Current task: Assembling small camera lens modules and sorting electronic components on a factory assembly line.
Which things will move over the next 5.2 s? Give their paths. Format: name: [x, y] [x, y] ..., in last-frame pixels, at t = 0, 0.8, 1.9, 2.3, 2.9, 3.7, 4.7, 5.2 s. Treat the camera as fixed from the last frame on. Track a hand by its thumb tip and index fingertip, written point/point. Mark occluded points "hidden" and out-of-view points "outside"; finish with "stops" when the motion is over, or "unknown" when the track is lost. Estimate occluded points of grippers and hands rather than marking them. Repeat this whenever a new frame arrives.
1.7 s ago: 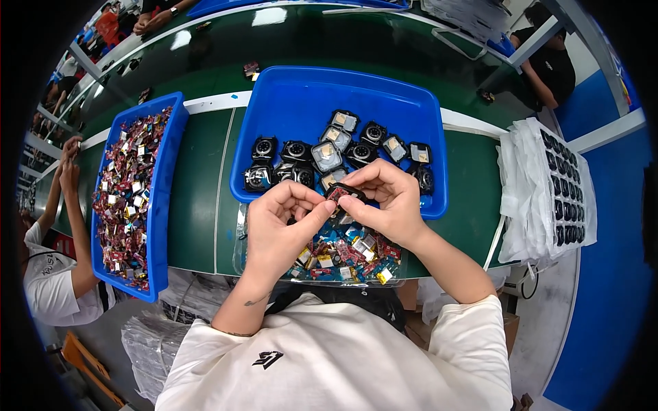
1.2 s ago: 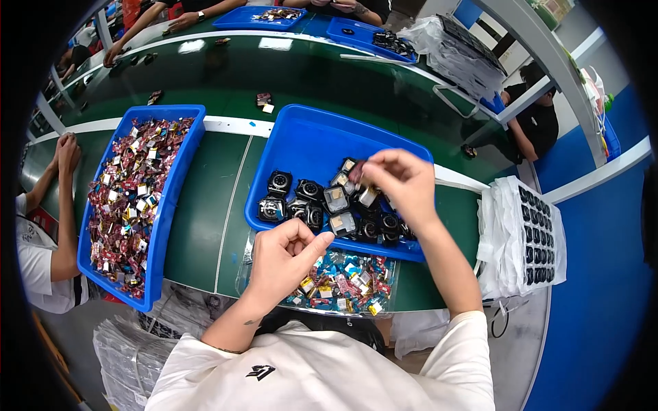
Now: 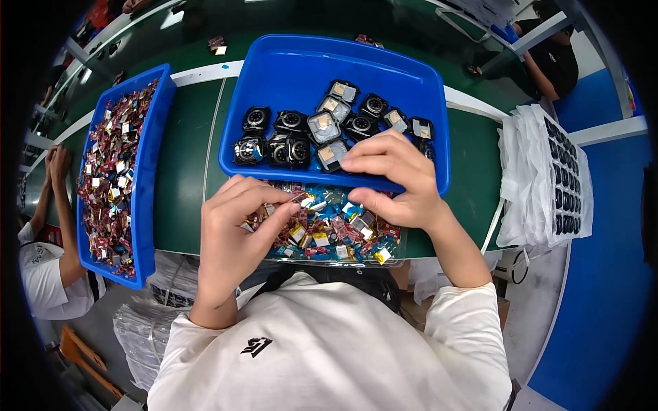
black smartwatch case: [332, 155] [332, 155] [332, 155] [332, 155] [332, 155] [332, 155] [362, 166] [354, 167]
red circuit board with battery: [298, 198] [338, 194] [346, 204] [343, 199] [346, 216] [288, 205] [340, 181] [320, 178]
left hand: [294, 208]/[287, 199] [324, 204]/[317, 197] [334, 204]/[331, 198] [331, 200]/[326, 198] [338, 218]/[335, 214] [305, 200]/[304, 198] [341, 179]/[340, 175] [338, 170]/[336, 167]
right hand: [351, 189]/[350, 165] [350, 193]/[350, 189] [352, 208]/[360, 202] [356, 208]/[356, 200] [356, 212]/[358, 205] [349, 165]/[352, 141] [360, 174]/[348, 144] [352, 178]/[341, 151]

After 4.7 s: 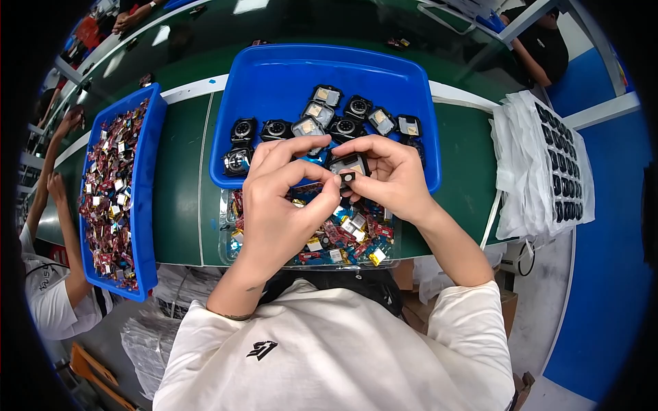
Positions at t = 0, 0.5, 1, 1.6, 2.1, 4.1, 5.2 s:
black smartwatch case: [349, 169] [342, 170] [339, 169] [345, 169] [347, 170] [457, 71] [424, 64]
red circuit board with battery: [327, 185] [311, 183] [313, 182] [339, 184] [342, 187] [452, 67] [422, 62]
left hand: [328, 182]/[326, 178] [325, 174]/[323, 172] [327, 176]/[324, 172] [326, 188]/[320, 182] [333, 197]/[331, 196] [311, 206]/[310, 189] [320, 218]/[314, 215]
right hand: [348, 177]/[334, 148] [341, 181]/[328, 155] [342, 174]/[327, 155] [353, 163]/[340, 151] [351, 168]/[341, 154] [453, 70]/[463, 68] [342, 220]/[345, 214]

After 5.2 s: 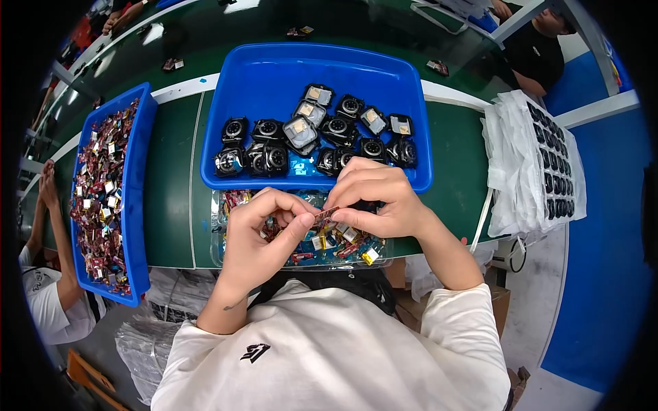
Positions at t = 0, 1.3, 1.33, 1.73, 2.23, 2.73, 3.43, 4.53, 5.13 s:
black smartwatch case: [371, 149] [371, 149] [371, 149] [373, 148] [391, 153] [365, 171] [354, 178] [362, 179] [369, 181]
red circuit board with battery: [325, 216] [344, 219] [342, 218] [286, 216] [294, 218] [316, 203] [327, 196] [343, 188] [362, 190]
left hand: [312, 219]/[306, 216] [329, 225]/[327, 219] [328, 226]/[326, 220] [309, 212]/[306, 211] [318, 210]/[314, 209] [326, 189]/[323, 192] [336, 179]/[331, 178] [344, 185]/[340, 178] [346, 197]/[343, 195]
right hand: [335, 220]/[338, 214] [347, 217]/[349, 215] [347, 219]/[349, 214] [373, 161]/[370, 134] [401, 133]/[393, 122] [366, 169]/[370, 151] [352, 190]/[348, 163] [359, 178]/[354, 164] [360, 183]/[367, 171]

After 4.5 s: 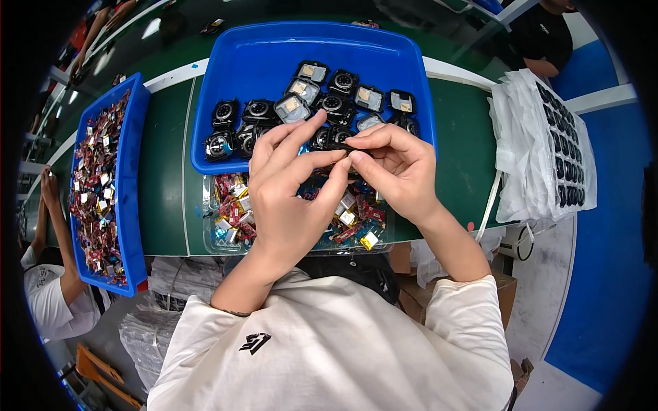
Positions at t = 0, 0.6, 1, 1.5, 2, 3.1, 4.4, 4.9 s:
black smartwatch case: [355, 156] [363, 158] [361, 156] [341, 214] [451, 35] [442, 47] stops
red circuit board with battery: [329, 164] [352, 166] [349, 157] [324, 210] [448, 28] [441, 45] stops
red circuit board with battery: hidden hidden hidden hidden hidden [301, 194] [338, 200] [339, 197]
left hand: [338, 165]/[334, 158] [341, 177]/[338, 175] [336, 169]/[327, 162] [320, 217]/[316, 211] [281, 183]/[283, 178] [299, 195]/[293, 187] [321, 217]/[321, 200] [327, 211]/[320, 205]
right hand: [355, 157]/[349, 142] [357, 163]/[363, 149] [354, 165]/[360, 143] [345, 223]/[334, 218] [458, 50]/[461, 43] [369, 157]/[346, 144] [350, 183]/[359, 183] [350, 186]/[358, 184]

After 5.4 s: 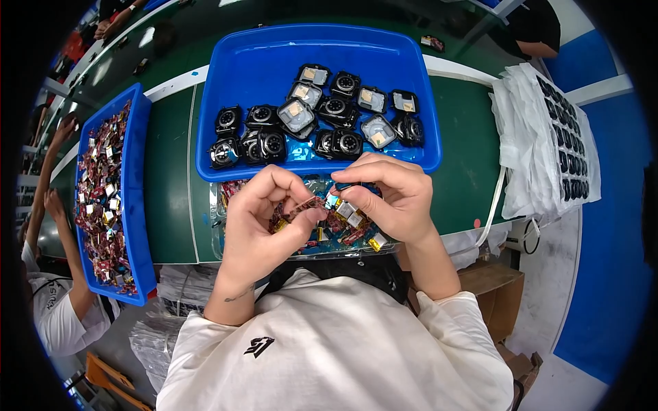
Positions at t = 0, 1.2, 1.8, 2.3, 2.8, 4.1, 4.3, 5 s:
black smartwatch case: [347, 144] [347, 144] [347, 144] [380, 142] [348, 175] [353, 165] [356, 168] [353, 181]
red circuit board with battery: [306, 207] [321, 192] [293, 206] [287, 200] [311, 189] [338, 169] [343, 178] [345, 183]
left hand: [319, 207]/[308, 200] [307, 184]/[312, 176] [286, 186]/[290, 191] [308, 193]/[308, 193] [335, 182]/[332, 179] [332, 183]/[328, 173] [333, 194]/[329, 188] [334, 191]/[329, 197]
right hand: [342, 191]/[338, 175] [325, 210]/[336, 199] [328, 178]/[339, 137] [374, 143]/[380, 123] [346, 184]/[338, 156] [360, 162]/[355, 143] [362, 162]/[360, 146] [347, 182]/[353, 166]

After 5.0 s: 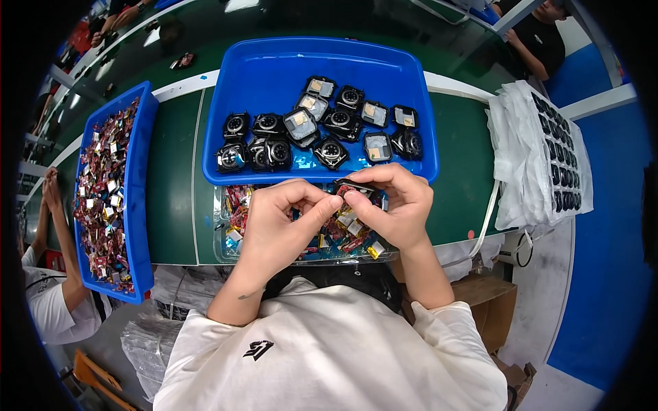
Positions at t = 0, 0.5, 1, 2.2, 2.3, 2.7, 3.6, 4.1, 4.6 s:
black smartwatch case: [355, 191] [384, 143] [450, 70] [433, 60] stops
red circuit board with battery: [347, 193] [369, 146] [445, 68] [432, 58] stops
red circuit board with battery: hidden hidden hidden hidden hidden hidden [375, 198] [333, 226] [329, 237]
left hand: [336, 201]/[331, 206] [317, 194]/[295, 212] [242, 202]/[235, 229] [219, 219]/[206, 245] [218, 220]/[212, 245] [249, 240]/[221, 271] [319, 244]/[305, 247] [322, 231]/[319, 219] [314, 248]/[330, 232]
right hand: [349, 192]/[355, 177] [382, 133]/[382, 125] [456, 66]/[460, 72] [175, 282]/[175, 273] [187, 284]/[186, 276] [302, 226]/[319, 216] [383, 204]/[383, 192] [346, 233]/[347, 219] [354, 227]/[359, 210]

